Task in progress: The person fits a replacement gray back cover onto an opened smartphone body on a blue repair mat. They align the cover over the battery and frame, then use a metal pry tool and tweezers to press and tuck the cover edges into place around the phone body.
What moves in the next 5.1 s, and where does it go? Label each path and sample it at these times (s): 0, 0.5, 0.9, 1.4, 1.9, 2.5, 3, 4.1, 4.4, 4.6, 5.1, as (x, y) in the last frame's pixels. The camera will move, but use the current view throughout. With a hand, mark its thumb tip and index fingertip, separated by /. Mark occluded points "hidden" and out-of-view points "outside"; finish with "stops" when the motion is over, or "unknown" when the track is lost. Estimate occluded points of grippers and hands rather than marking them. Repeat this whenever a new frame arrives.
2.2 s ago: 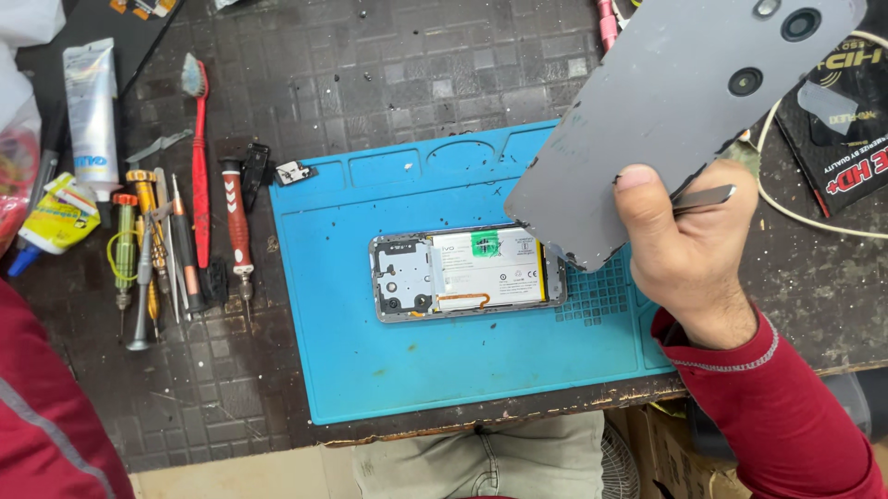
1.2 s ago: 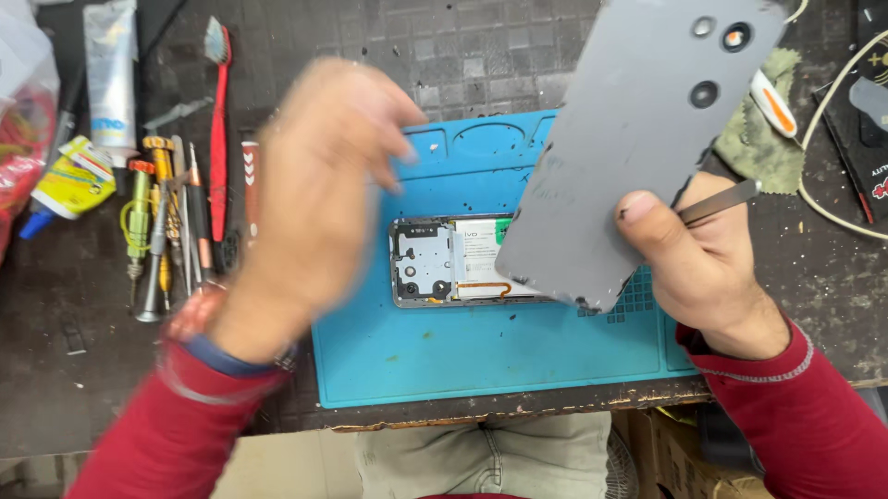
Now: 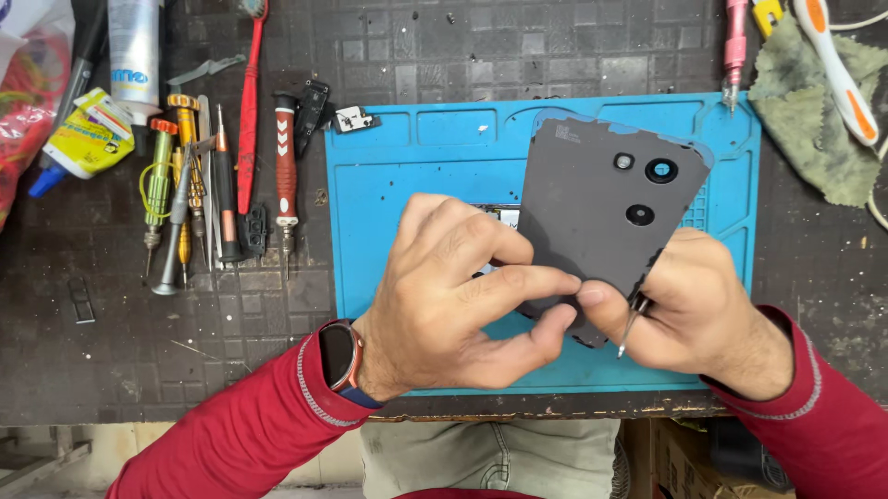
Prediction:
gray and purple phone back cover: (604, 222) (589, 231) (578, 240) (592, 221) (585, 234) (628, 215) (658, 177) (653, 189) (638, 198) (629, 197) (652, 182)
metal tweezers: (633, 319) (618, 330) (609, 331) (617, 322) (611, 330) (647, 317) (714, 269) (713, 280) (711, 271) (699, 273) (731, 259)
left hand: (558, 308)/(559, 285) (553, 309)/(545, 300) (546, 314)/(538, 306) (554, 297)/(551, 295) (537, 305)/(532, 300) (468, 261)/(453, 262) (514, 246)/(518, 175) (526, 271)/(511, 267) (517, 282)/(502, 280) (513, 282)/(498, 284) (521, 257)/(504, 254)
right hand: (585, 292)/(587, 281) (573, 299)/(580, 279) (567, 303)/(581, 290) (572, 291)/(584, 278) (569, 296)/(579, 277) (597, 279)/(606, 259) (647, 246)/(632, 253) (644, 258)/(635, 255) (641, 262)/(614, 258) (630, 263)/(612, 268) (661, 247)/(632, 242)

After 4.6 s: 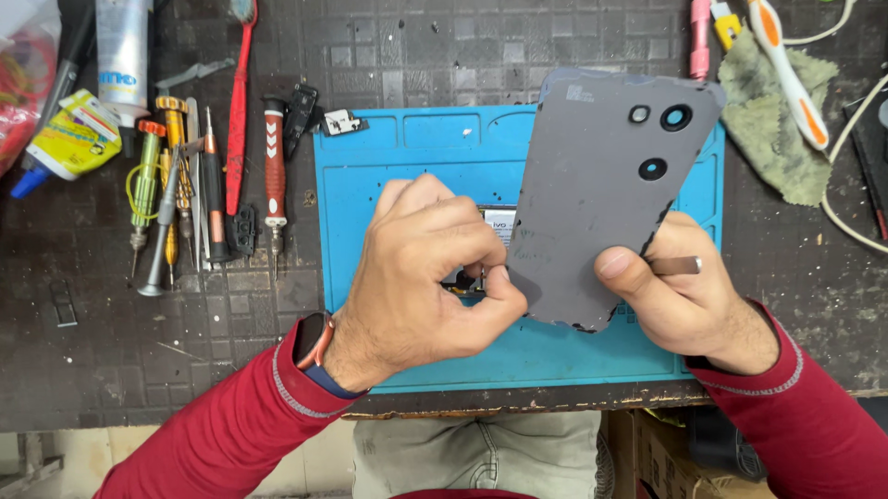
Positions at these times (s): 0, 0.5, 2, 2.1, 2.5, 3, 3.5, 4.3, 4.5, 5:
gray and purple phone back cover: (604, 197) (624, 181) (643, 171) (647, 174) (648, 188) (626, 192) (635, 195) (638, 191) (614, 199) (618, 195)
metal tweezers: (669, 266) (697, 252) (706, 262) (704, 270) (682, 289) (664, 291) (702, 284) (683, 286) (661, 292) (670, 287)
left hand: (496, 277)/(482, 278) (504, 252)/(487, 250) (467, 240)/(451, 245) (486, 250)/(468, 249) (509, 258)/(496, 254) (504, 264)/(488, 261) (468, 244)/(465, 245) (514, 265)/(510, 260) (507, 270)/(496, 266) (505, 273)/(484, 278)
right hand: (606, 258)/(590, 264) (633, 242)/(608, 239) (637, 241)/(617, 229) (634, 247)/(618, 234) (617, 259)/(608, 246) (602, 262)/(600, 253) (630, 254)/(620, 255) (616, 257)/(609, 254) (599, 262)/(598, 256) (606, 258)/(599, 257)

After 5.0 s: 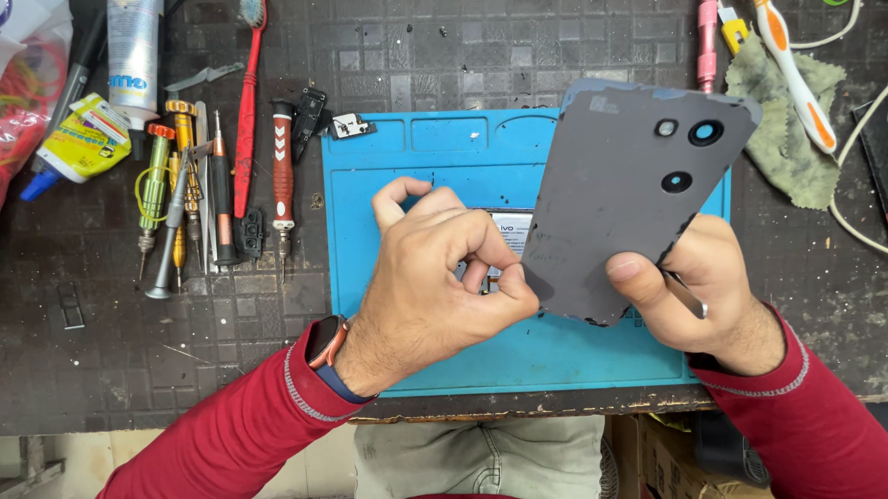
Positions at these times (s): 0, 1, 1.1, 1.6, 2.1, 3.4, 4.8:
gray and purple phone back cover: (627, 198) (648, 189) (645, 190) (630, 207) (619, 201) (664, 167) (690, 258)
metal tweezers: (680, 291) (704, 286) (694, 288) (671, 294) (676, 282) (716, 261) (651, 314)
left hand: (514, 277)/(492, 281) (521, 271)/(513, 266) (518, 267)/(510, 263) (509, 272)/(487, 273) (503, 256)/(477, 256) (511, 245)/(486, 259) (498, 247)/(501, 235)
right hand: (615, 262)/(607, 260) (633, 256)/(623, 248) (624, 262)/(611, 251) (602, 269)/(593, 251) (611, 259)/(609, 258) (648, 240)/(635, 234) (579, 277)/(567, 239)

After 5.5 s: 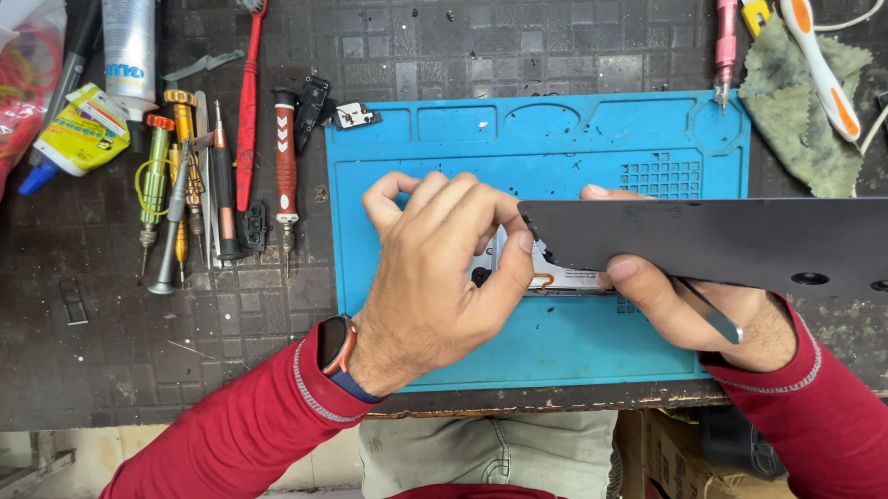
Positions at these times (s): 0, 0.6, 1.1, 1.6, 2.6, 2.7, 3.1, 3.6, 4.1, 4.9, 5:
gray and purple phone back cover: (721, 245) (716, 268) (701, 256) (721, 204) (717, 217) (718, 219) (713, 227) (738, 214) (724, 229) (736, 253) (748, 216)
metal tweezers: (702, 306) (681, 320) (683, 316) (763, 287) (722, 300) (725, 301) (719, 303) (762, 302) (710, 302) (739, 330) (783, 304)
left hand: (525, 242)/(515, 239) (518, 252)/(498, 242) (510, 259)/(481, 258) (441, 184)/(414, 202) (527, 247)/(515, 235) (527, 252)/(515, 241) (519, 251)/(496, 248) (464, 212)/(440, 245) (518, 227)/(512, 218) (480, 227)/(458, 236) (467, 211)/(447, 223)
right hand: (619, 255)/(605, 214) (606, 270)/(590, 228) (600, 275)/(581, 235) (655, 250)/(642, 227) (629, 262)/(597, 222) (621, 258)/(591, 215) (622, 259)/(590, 223) (649, 259)/(621, 214) (619, 253)/(596, 205) (625, 259)/(618, 236) (659, 253)/(655, 235)

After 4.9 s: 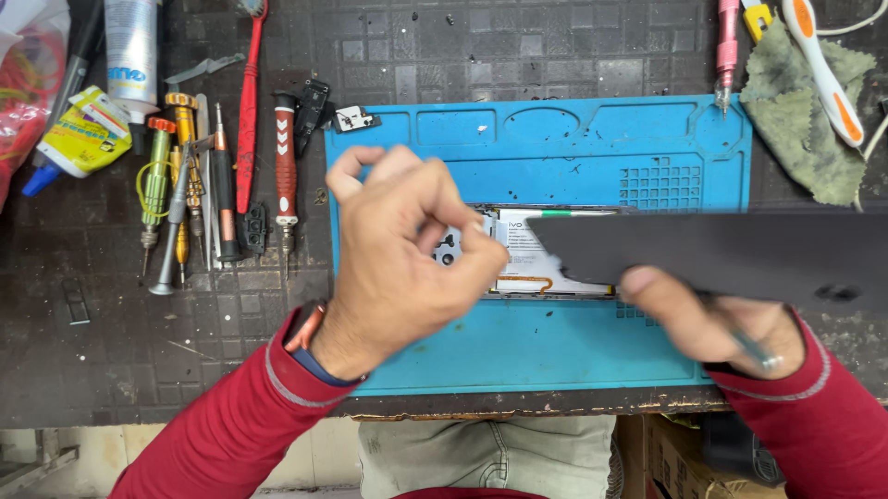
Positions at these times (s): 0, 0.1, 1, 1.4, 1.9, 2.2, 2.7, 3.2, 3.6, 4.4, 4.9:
gray and purple phone back cover: (735, 259) (748, 223) (722, 203) (609, 134) (622, 121) (596, 115) (606, 111) (586, 146) (599, 144) (612, 141) (605, 143)
metal tweezers: (738, 337) (783, 312) (740, 285) (667, 195) (636, 223) (654, 210) (634, 249) (641, 254) (641, 253) (637, 263) (638, 277)
left hand: (478, 231)/(455, 240) (464, 216)/(444, 227) (550, 293)/(530, 238) (541, 273)/(518, 240) (561, 271)/(539, 236) (572, 267)/(557, 220) (564, 262)/(568, 218) (572, 271)/(569, 251) (578, 275)/(561, 265) (571, 279)/(554, 273) (567, 277)/(558, 276)
right hand: (624, 264)/(617, 241) (658, 259)/(654, 240) (633, 271)/(617, 238) (626, 246)/(615, 206) (608, 252)/(587, 201) (616, 233)/(620, 226) (598, 265)/(606, 247) (604, 273)/(613, 266) (603, 266)/(609, 263) (598, 269)/(589, 263) (603, 271)/(582, 265)

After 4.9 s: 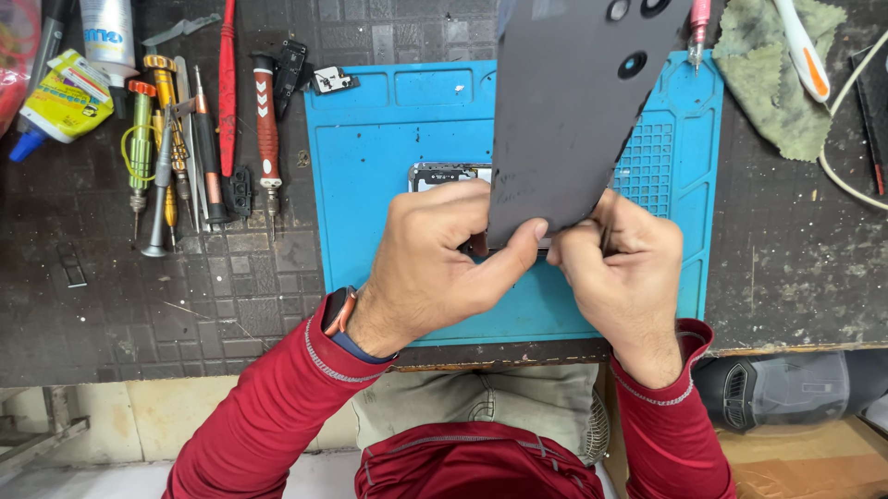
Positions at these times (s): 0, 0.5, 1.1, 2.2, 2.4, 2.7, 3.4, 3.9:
gray and purple phone back cover: (573, 100) (558, 88) (568, 99) (541, 85) (531, 84) (603, 93) (670, 139) (659, 131)
metal tweezers: (606, 231) (602, 212) (599, 215) (616, 202) (602, 187) (595, 331) (382, 377) (319, 435)
left hand: (535, 229)/(526, 228) (534, 226)/(522, 225) (535, 229)/(517, 231) (533, 218)/(515, 214) (527, 208)/(507, 199) (520, 192)/(510, 172) (518, 211)/(521, 176) (516, 211)/(518, 172)
right hand: (574, 226)/(555, 222) (567, 222)/(558, 217) (569, 227)/(557, 227) (592, 224)/(565, 214) (586, 209)/(586, 187) (532, 297)/(556, 250) (362, 378)/(376, 303) (341, 405)/(326, 359)

